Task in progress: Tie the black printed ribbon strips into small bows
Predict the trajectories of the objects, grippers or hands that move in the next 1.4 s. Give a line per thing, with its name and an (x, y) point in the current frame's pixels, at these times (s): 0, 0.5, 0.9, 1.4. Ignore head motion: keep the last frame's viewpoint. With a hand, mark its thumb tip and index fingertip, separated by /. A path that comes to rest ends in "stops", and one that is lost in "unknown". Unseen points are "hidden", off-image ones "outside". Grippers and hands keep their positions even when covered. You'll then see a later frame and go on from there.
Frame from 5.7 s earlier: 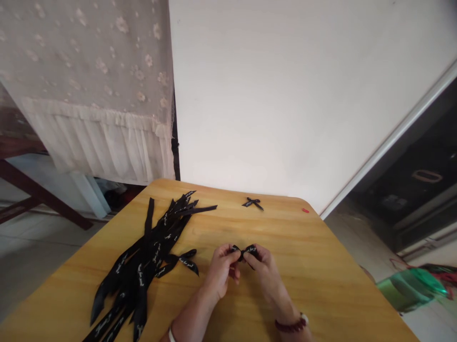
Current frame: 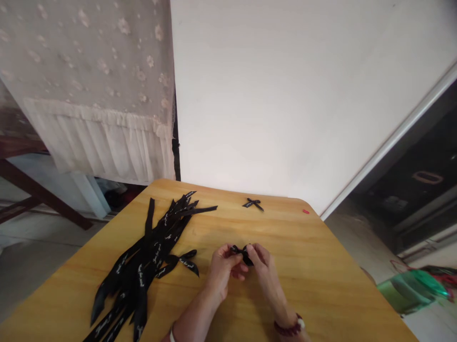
left hand: (245, 254)/(239, 252) (246, 254)/(240, 252) (243, 250)/(239, 253) (236, 243)/(235, 252)
right hand: (248, 246)/(249, 258) (246, 250)/(244, 254) (245, 250)/(244, 256) (242, 253)/(239, 253)

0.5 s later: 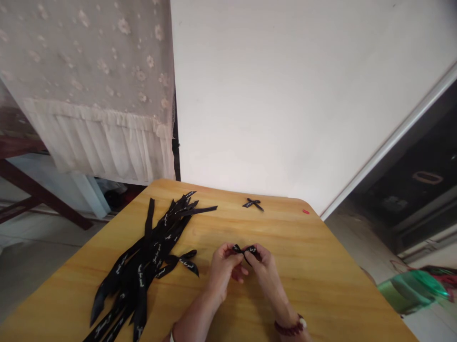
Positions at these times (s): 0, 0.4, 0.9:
left hand: (246, 254)/(240, 252) (243, 250)/(239, 253) (236, 243)/(235, 252)

